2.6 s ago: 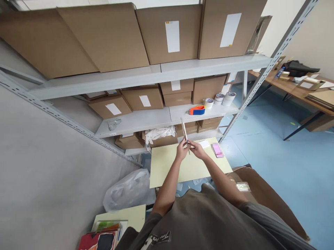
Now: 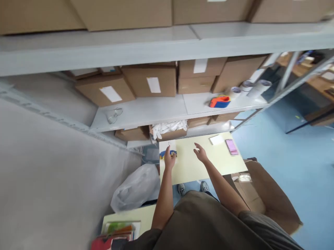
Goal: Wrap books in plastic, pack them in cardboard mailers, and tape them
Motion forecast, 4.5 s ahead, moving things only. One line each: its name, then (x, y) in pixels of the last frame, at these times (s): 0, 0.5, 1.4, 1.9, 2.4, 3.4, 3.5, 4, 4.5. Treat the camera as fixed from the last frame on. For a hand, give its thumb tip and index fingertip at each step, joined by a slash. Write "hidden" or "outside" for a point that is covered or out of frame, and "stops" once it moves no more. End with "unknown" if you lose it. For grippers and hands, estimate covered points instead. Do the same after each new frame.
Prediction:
orange and blue tape dispenser: (220, 102) (220, 102) (226, 101) (230, 139) (231, 159) (237, 163) stops
large translucent plastic bag: (136, 188) (136, 188) (136, 188) (136, 188) (136, 188) (136, 188) (136, 188) (138, 181) (137, 182)
left hand: (176, 152)/(171, 144) (211, 137)/(208, 127) (209, 134)/(207, 125) (206, 143)/(204, 134) (205, 161)/(202, 153) (149, 193)/(144, 187) (141, 196)/(137, 190) (124, 183)/(118, 177) (129, 185)/(126, 176)
right hand: (194, 149)/(194, 143) (229, 138)/(229, 130) (231, 106)/(227, 103) (235, 144)/(232, 143) (235, 164)/(231, 162) (165, 171)/(161, 165) (158, 175)/(154, 170) (143, 171)/(139, 164) (146, 173)/(141, 166)

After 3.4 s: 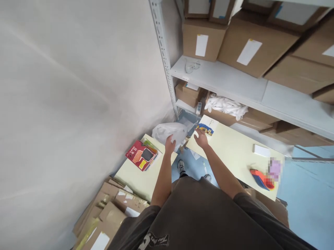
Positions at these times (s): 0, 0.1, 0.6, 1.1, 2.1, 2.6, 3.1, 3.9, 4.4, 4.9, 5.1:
short translucent plastic sheet: hidden hidden hidden hidden hidden hidden hidden (174, 127) (211, 141) (220, 143) (218, 143)
left hand: (175, 140)/(173, 134) (168, 139)/(167, 133) (160, 124)/(158, 118) (161, 127)/(163, 120) (161, 129)/(159, 121) (162, 130)/(165, 125) (164, 132)/(164, 125) (168, 125)/(167, 126) (202, 135)/(197, 137) (212, 141)/(208, 140) (212, 141)/(209, 138)
right hand: (195, 135)/(194, 129) (188, 134)/(186, 129) (175, 126)/(174, 120) (175, 128)/(174, 122) unknown

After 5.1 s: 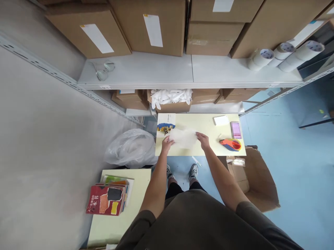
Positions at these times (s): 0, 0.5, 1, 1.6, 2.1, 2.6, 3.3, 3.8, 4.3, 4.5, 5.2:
large translucent plastic bag: (130, 148) (130, 148) (134, 149) (142, 149) (139, 152) (131, 151) stops
long translucent plastic sheet: hidden hidden hidden hidden hidden (135, 156) (199, 149) (208, 144) (195, 143) (192, 142) (194, 145)
left hand: (176, 140)/(173, 137) (170, 144)/(168, 137) (141, 166)/(143, 163) (130, 154)/(125, 146) (127, 158)/(123, 151) (139, 157)/(130, 147) (177, 139)/(176, 139) (185, 134)/(185, 131) (175, 151)/(172, 143) (168, 151)/(167, 145) (174, 150)/(173, 143)
right hand: (197, 134)/(196, 133) (193, 138)/(194, 132) (151, 144)/(147, 139) (144, 153)/(140, 150) (139, 149)/(138, 149) (144, 150)/(143, 148) (217, 139)/(217, 136) (224, 141)/(225, 142) (219, 138)/(220, 140) (214, 138)/(215, 140) (221, 142)/(222, 142)

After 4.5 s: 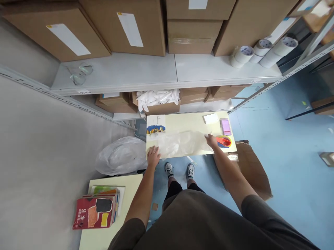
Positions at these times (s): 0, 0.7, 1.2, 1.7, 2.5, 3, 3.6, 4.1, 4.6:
white book with blue and yellow cover art: (156, 128) (156, 128) (156, 128) (156, 128) (155, 128) (131, 131) (164, 141) (167, 142) (157, 140)
left hand: (160, 154)/(159, 147) (166, 152)/(165, 145) (164, 153)/(164, 145) (167, 151)/(165, 143) unknown
right hand: (205, 136)/(206, 139) (212, 140)/(213, 140) (221, 145)/(222, 140) (188, 147)/(189, 140) (161, 132)/(159, 125) (152, 133)/(152, 127) (172, 145)/(174, 141) (171, 152)/(172, 143) (163, 149)/(163, 140)

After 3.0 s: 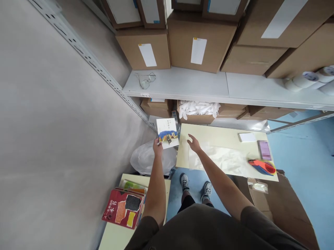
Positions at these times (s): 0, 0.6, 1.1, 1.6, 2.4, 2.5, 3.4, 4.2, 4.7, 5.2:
white book with blue and yellow cover art: (168, 133) (198, 149) (197, 151) (188, 147) (205, 142) (208, 146) (207, 148) (218, 147) (216, 148) (188, 135)
long translucent plastic sheet: (219, 159) (219, 159) (220, 157) (213, 151) (220, 150) (220, 150) (214, 149) (220, 148) (217, 148) (189, 135)
left hand: (161, 142)/(160, 136) (188, 156)/(186, 151) (188, 156)/(184, 153) (180, 153)/(179, 153) (208, 157)/(208, 150) (215, 160)/(216, 153) (199, 153)/(197, 150) (231, 157)/(222, 151) (208, 154)/(208, 149) (183, 140)/(183, 136)
right hand: (187, 139)/(187, 134) (205, 155)/(206, 152) (201, 163)/(202, 153) (192, 157)/(193, 148) (206, 149)/(205, 149) (214, 150)/(213, 152) (212, 157)/(212, 149) (235, 152)/(231, 149) (224, 152)/(222, 149) (196, 137)/(195, 135)

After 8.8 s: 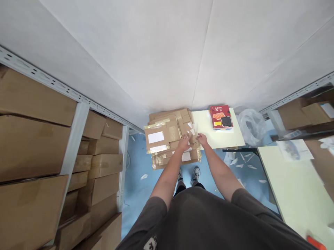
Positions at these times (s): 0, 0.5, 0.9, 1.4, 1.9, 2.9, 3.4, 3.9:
flat cardboard mailer with white labels: (187, 133) (192, 131) (198, 126) (222, 113) (245, 122) outside (313, 182) (326, 189)
left hand: (191, 145)/(191, 136) (190, 145)/(191, 137) (189, 146)/(191, 134) (199, 140)/(192, 128) (210, 131)/(210, 123) (298, 164)/(296, 155) (284, 162)/(284, 157) (311, 177)/(307, 168)

